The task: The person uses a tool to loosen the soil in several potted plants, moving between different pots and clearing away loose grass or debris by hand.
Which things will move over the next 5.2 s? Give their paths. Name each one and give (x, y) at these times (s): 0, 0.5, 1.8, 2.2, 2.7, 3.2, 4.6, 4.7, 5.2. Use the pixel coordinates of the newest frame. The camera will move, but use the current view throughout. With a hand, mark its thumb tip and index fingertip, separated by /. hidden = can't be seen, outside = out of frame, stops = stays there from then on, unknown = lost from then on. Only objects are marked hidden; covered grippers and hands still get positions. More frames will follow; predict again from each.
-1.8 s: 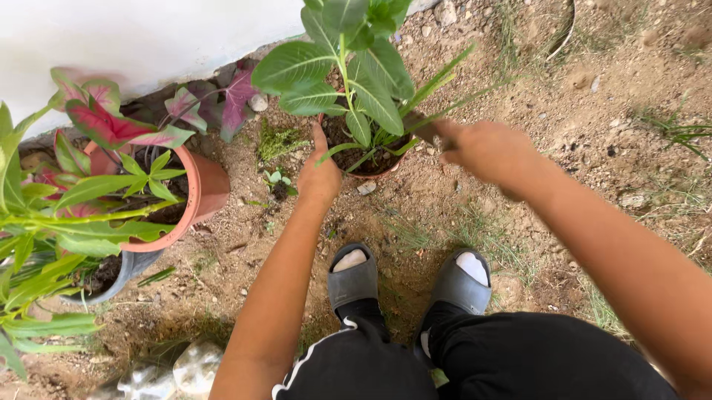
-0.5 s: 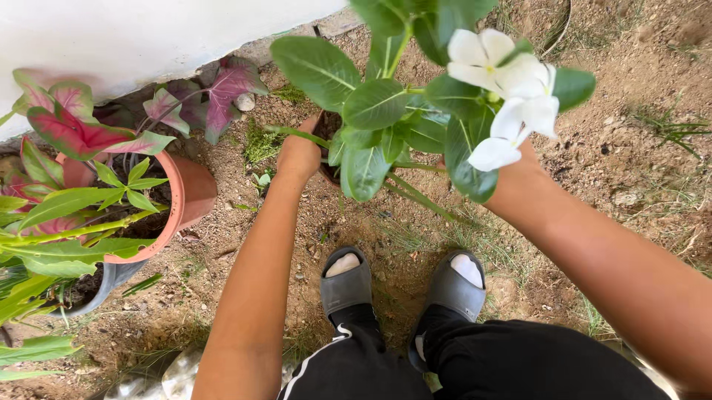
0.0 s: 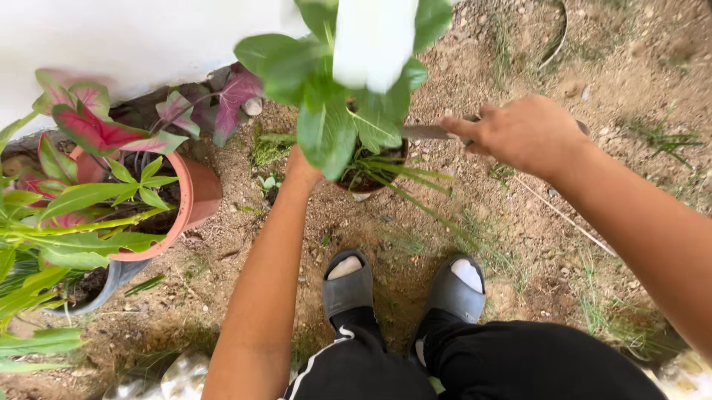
large knife with wooden handle: (462, 131) (437, 108) (459, 146) (479, 88) (480, 128) (484, 143) (475, 140) (474, 134) (467, 148)
left hand: (333, 143)/(326, 138) (315, 154)/(319, 121) (332, 179)/(324, 156) (317, 187)/(325, 154) (338, 191)/(324, 173) (367, 202)/(366, 183) (351, 188)/(347, 173) (347, 183)/(341, 169) (342, 175)/(335, 156)
right hand: (483, 147)/(446, 120) (441, 129)/(402, 113) (463, 148)/(462, 143) (466, 149)/(465, 138) (484, 156)/(467, 145) (490, 164)/(469, 153) (475, 161)/(474, 151) (480, 153)/(473, 143) (486, 152)/(462, 135)

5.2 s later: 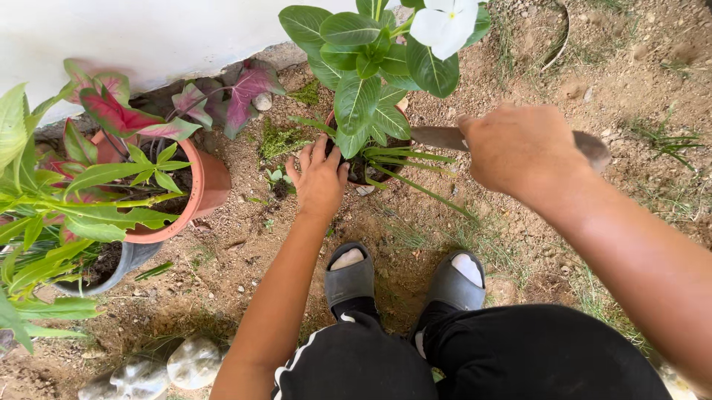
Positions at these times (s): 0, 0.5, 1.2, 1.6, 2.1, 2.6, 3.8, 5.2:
large knife with wooden handle: (467, 140) (462, 127) (498, 93) (517, 97) (498, 117) (488, 133) (471, 140) (469, 118)
left hand: (343, 168)/(336, 150) (343, 167)/(326, 138) (337, 167)/(322, 136) (334, 174)/(328, 135) (345, 172)/(337, 145) (370, 185)/(371, 170) (349, 188)/(345, 174) (315, 188)/(310, 176)
right hand: (485, 144)/(462, 127) (478, 139)/(455, 114) (430, 118)/(423, 99) (459, 126)/(461, 114) (508, 140)/(482, 123) (501, 154)/(472, 145) (491, 159)/(463, 155) (479, 144)/(472, 136)

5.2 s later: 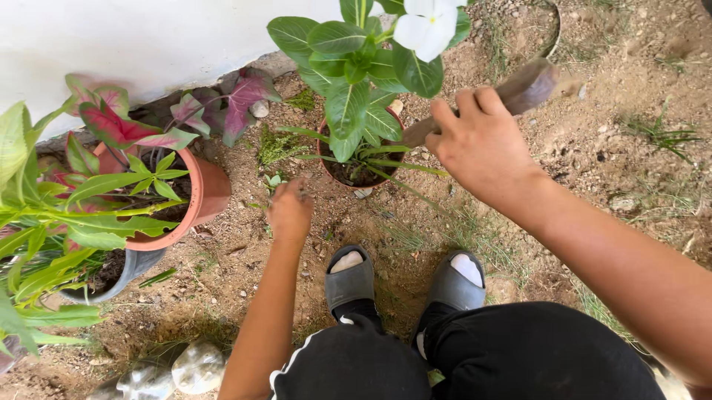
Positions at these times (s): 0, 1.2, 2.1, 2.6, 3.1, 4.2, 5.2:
large knife with wooden handle: (451, 120) (484, 232) (478, 229) (473, 228) (490, 238) outside outside
terracotta pot with white-flowered plant: (362, 146) (351, 151) (323, 159) (278, 151) (280, 136) (276, 130) (276, 130)
left hand: (308, 195)/(303, 183) (331, 170)/(339, 172) (302, 192)/(309, 184) (268, 189)/(275, 184) (271, 174)/(271, 165) (270, 253)/(263, 245) (259, 261)/(254, 249)
right hand: (462, 145)/(455, 138) (491, 256)/(498, 230) (480, 252)/(488, 222) (477, 253)/(483, 223) (496, 264)/(503, 234) outside outside

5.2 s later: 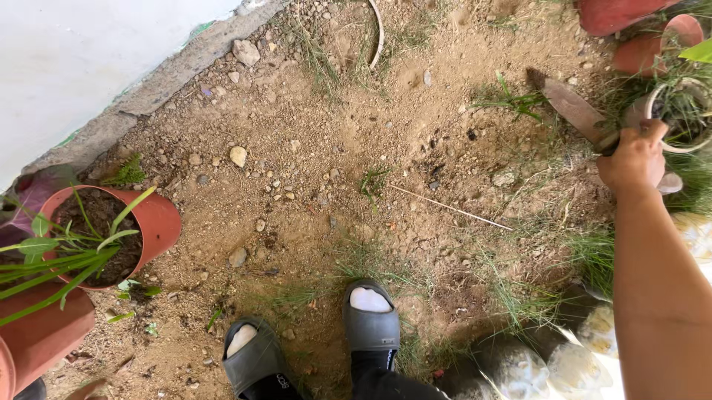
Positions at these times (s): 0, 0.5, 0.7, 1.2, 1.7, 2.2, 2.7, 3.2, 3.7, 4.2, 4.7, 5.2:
large knife with wooden handle: (599, 133) (525, 154) (492, 164) (391, 193) (276, 240) (353, 258) (329, 232) (319, 243) (304, 243) (289, 227) (293, 232) (303, 248)
small beige pot with variegated leaf: (679, 114) (575, 139) (522, 151) (346, 193) (193, 228) (210, 212) (212, 212) (216, 210) (215, 209) (189, 224) (191, 220) (187, 225)
left hand: (138, 371)/(135, 354) (138, 372)/(138, 350) (106, 389)/(105, 365) (133, 353)/(143, 340) (162, 302)/(167, 294) (217, 202)/(221, 181) (212, 196)/(204, 173) (221, 209)/(217, 190) (224, 213)/(220, 189) (230, 224)/(207, 194) (224, 220)/(213, 195) (224, 208)/(210, 195)

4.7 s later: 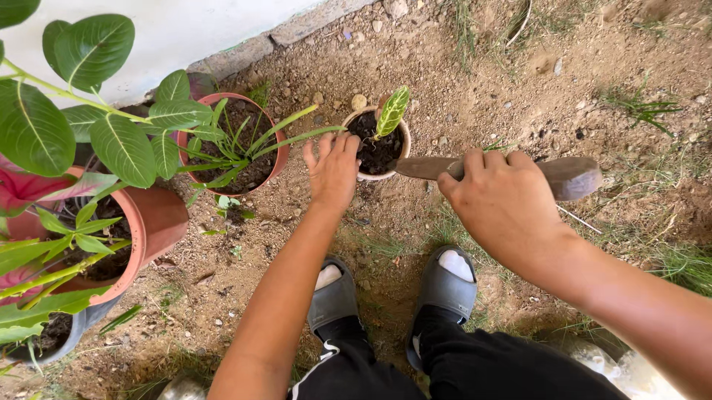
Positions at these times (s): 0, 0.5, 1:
large knife with wooden handle: (467, 170) (468, 187) (454, 146)
right hand: (473, 192)/(455, 173) (495, 198)/(460, 182) (465, 156)/(453, 129)

